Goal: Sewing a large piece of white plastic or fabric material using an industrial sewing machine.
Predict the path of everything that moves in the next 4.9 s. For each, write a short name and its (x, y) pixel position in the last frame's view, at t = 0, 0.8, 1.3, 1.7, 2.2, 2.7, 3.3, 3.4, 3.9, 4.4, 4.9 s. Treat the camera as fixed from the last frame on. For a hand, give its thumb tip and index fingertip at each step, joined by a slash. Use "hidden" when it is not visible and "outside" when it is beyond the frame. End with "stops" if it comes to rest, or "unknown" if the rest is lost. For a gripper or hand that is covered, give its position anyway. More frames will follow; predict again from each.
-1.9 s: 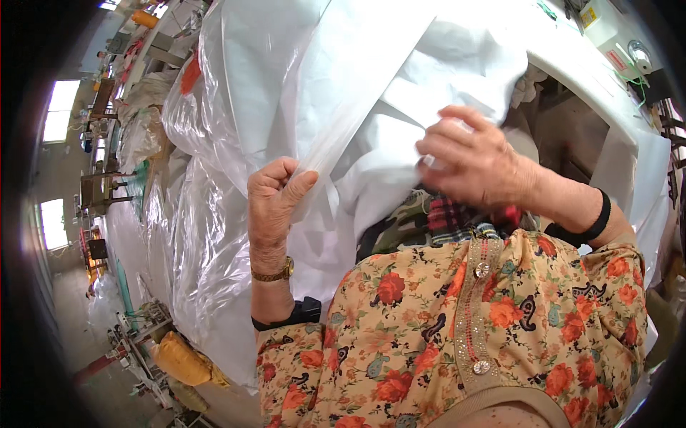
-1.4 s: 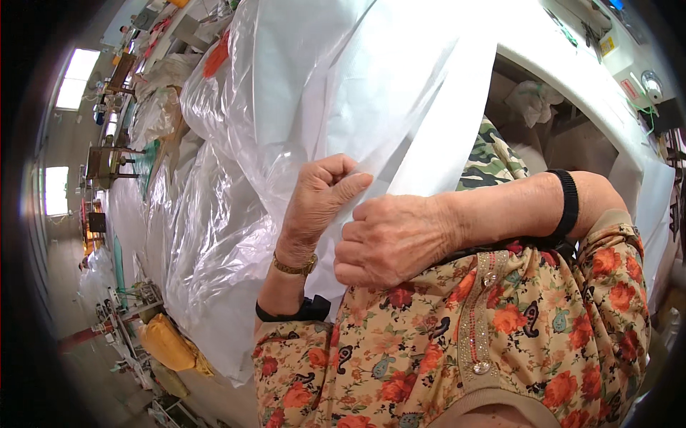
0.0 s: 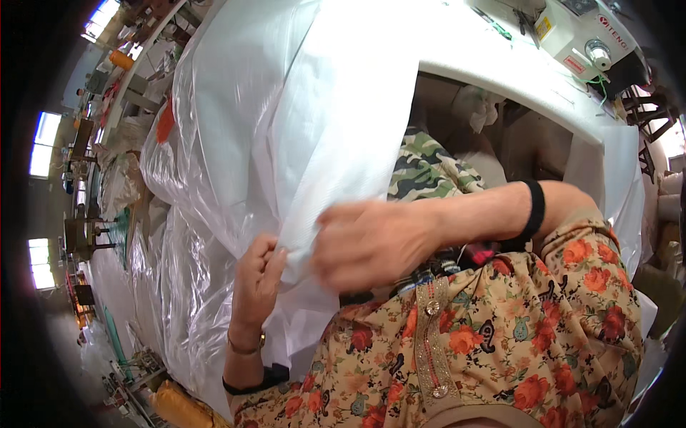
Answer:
large white woven sack with clear plastic liner: (311, 123) (268, 100) (284, 158) (283, 159) (283, 164) (287, 155) (312, 82) (312, 79) (300, 81) (282, 90) (280, 94)
left hand: (288, 253)/(289, 256) (312, 280)/(317, 273) (335, 255)/(332, 251) (337, 261)/(336, 250) (330, 263)/(320, 246) (332, 267)/(324, 248) (339, 250)/(339, 231) (340, 247)/(340, 230) (326, 251)/(324, 240) (302, 264)/(303, 253) (305, 269)/(302, 256)
right hand: (345, 284)/(337, 267) (316, 202)/(291, 190) (352, 230)/(351, 223) (346, 245)/(350, 232) (358, 255)/(356, 246) (344, 247)/(353, 231) (360, 206)/(374, 178) (365, 195)/(380, 168) (369, 154)/(384, 131) (377, 111)/(386, 96) (381, 97)/(376, 86)

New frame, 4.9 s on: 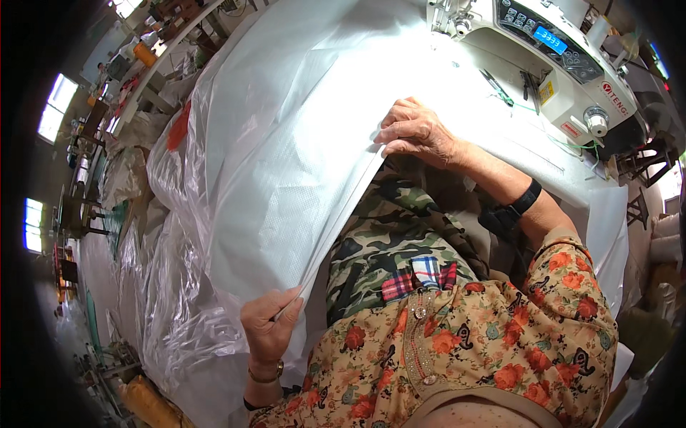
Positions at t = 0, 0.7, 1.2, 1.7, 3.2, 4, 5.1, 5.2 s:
large white woven sack with clear plastic liner: (295, 144) (297, 140) (302, 143) (324, 135) (322, 119) (325, 117) (322, 98) (321, 89)
left hand: (299, 300)/(299, 289) (289, 301)/(289, 291) (289, 304)/(288, 298) (334, 314)/(341, 300) (357, 252)/(364, 232) (359, 251)/(366, 236) (397, 160)/(392, 163) (405, 145)/(398, 147)
right hand: (383, 157)/(380, 145) (381, 149)/(392, 132) (398, 125)/(409, 108) (412, 95)/(421, 73) (418, 91)/(416, 87) (402, 113)/(413, 98) (417, 100)/(430, 85) (419, 98)/(429, 86)

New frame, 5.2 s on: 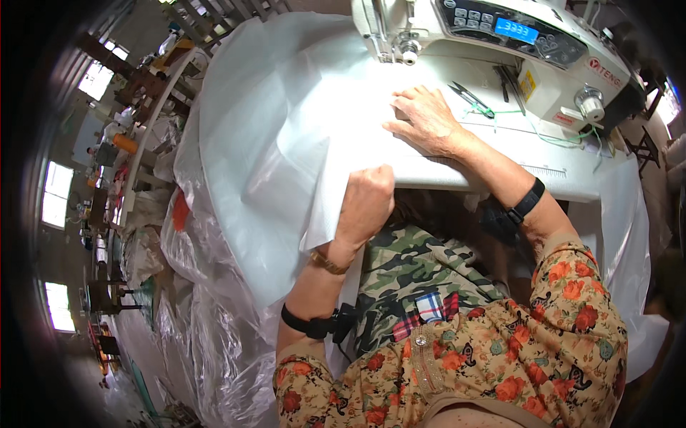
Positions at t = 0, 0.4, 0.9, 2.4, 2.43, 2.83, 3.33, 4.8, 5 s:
large white woven sack with clear plastic liner: (292, 150) (286, 146) (303, 136) (301, 133) (300, 132) (301, 139) (314, 143) (295, 191) (291, 185)
left hand: (387, 181)/(381, 186) (391, 127)/(391, 122) (395, 161)/(390, 159) (434, 206)/(427, 212) (432, 228)/(426, 232) (386, 223)/(387, 216) (421, 277)/(438, 256) (292, 281)/(291, 282) (235, 248)/(233, 254)
right hand: (389, 126)/(397, 108) (401, 114)/(398, 107) (401, 107)/(403, 108) (399, 107)/(399, 103) (399, 107)/(398, 104) (404, 100)/(404, 95) (426, 107)/(422, 96) (415, 100)/(410, 103) (394, 128)/(391, 120)

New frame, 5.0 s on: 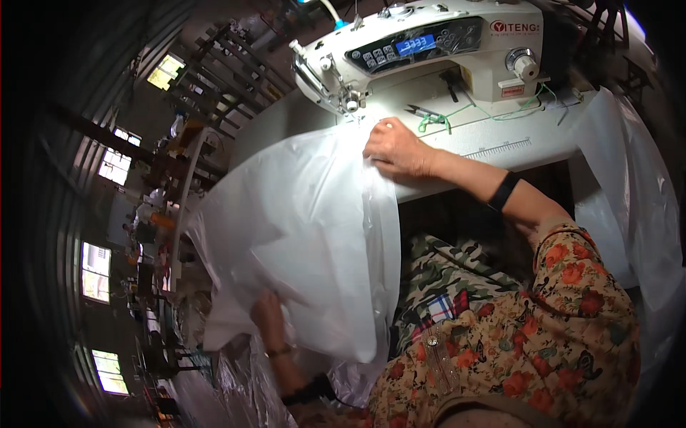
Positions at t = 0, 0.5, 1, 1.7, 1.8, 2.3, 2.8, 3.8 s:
large white woven sack with clear plastic liner: (305, 235) (303, 230) (306, 226) (309, 253) (309, 258) (283, 247) (285, 236) (311, 226)
left hand: (273, 297)/(273, 302) (418, 300)/(415, 277) (299, 270)/(287, 248) (394, 278)/(391, 267) (385, 281)/(383, 275) (369, 300)/(368, 296) (337, 319)/(336, 315) (341, 253)/(317, 227)
right hand: (374, 165)/(369, 160) (321, 231)/(317, 202) (399, 287)/(385, 283) (417, 308)/(424, 300) (417, 309)/(424, 302) (427, 297)/(438, 289) (440, 275)/(446, 275) (391, 229)/(387, 222)

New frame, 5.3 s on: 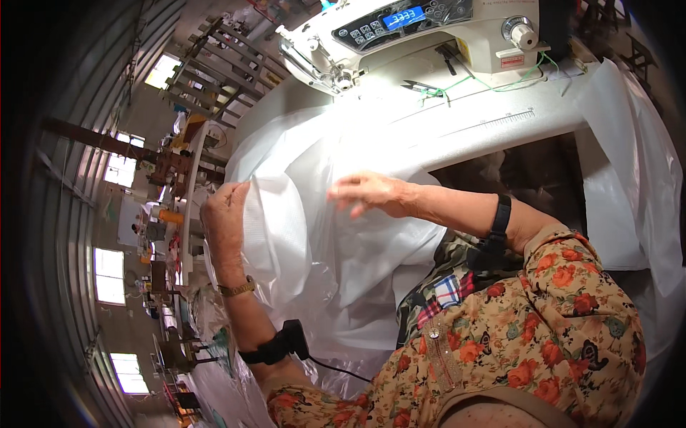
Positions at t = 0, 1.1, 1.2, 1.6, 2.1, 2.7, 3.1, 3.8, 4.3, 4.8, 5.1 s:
large white woven sack with clear plastic liner: (316, 209) (308, 234) (311, 236) (315, 227) (317, 227) (316, 229) (316, 233) (307, 247) (316, 235) (316, 215) (320, 217)
left hand: (242, 183)/(239, 185) (393, 268)/(391, 259) (403, 265)/(403, 257) (395, 263)/(393, 279) (384, 267)/(376, 276) (346, 240)/(328, 208) (334, 240)/(323, 220) (272, 382)/(266, 375) (317, 345)/(314, 336) (353, 241)/(355, 239) (373, 228)/(377, 225)
right hand: (329, 175)/(326, 184) (408, 258)/(396, 263) (413, 241)/(400, 244) (415, 227)/(412, 231) (440, 233)/(443, 238) (446, 214)/(453, 221) (397, 236)/(394, 218) (359, 243)/(351, 234) (379, 300)/(384, 296) (384, 283)/(383, 273) (423, 270)/(420, 263)

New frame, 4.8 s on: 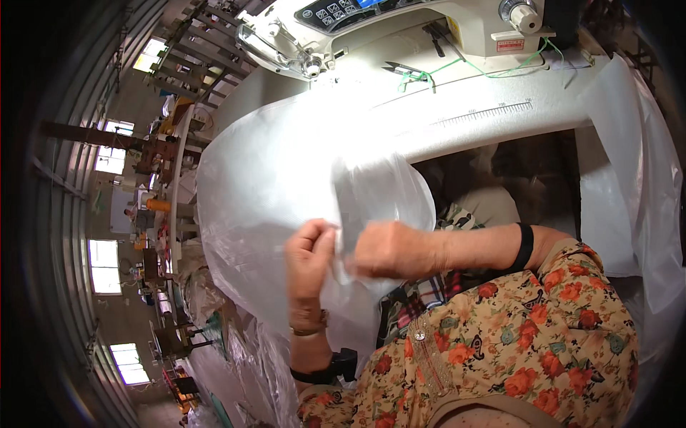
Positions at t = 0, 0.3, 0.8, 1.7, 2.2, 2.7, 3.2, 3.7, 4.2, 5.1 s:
large white woven sack with clear plastic liner: (295, 203) (300, 203) (301, 211) (295, 222) (296, 223) (298, 222) (296, 223) (289, 222) (293, 208) (307, 194)
left hand: (334, 230)/(336, 228) (354, 218)/(358, 215) (365, 220)/(369, 218) (360, 235)/(356, 216) (379, 241)/(379, 226) (367, 239)/(367, 227) (350, 239)/(350, 227) (351, 227)/(346, 228) (361, 232)/(367, 226) (344, 211)/(349, 216)
right hand: (366, 274)/(365, 264) (408, 257)/(406, 250) (415, 201)/(417, 187) (387, 225)/(380, 233) (379, 233)/(368, 230) (388, 236)/(377, 229) (396, 240)/(392, 237) (377, 243)/(379, 238) (369, 249)/(357, 242) (376, 247)/(364, 241)

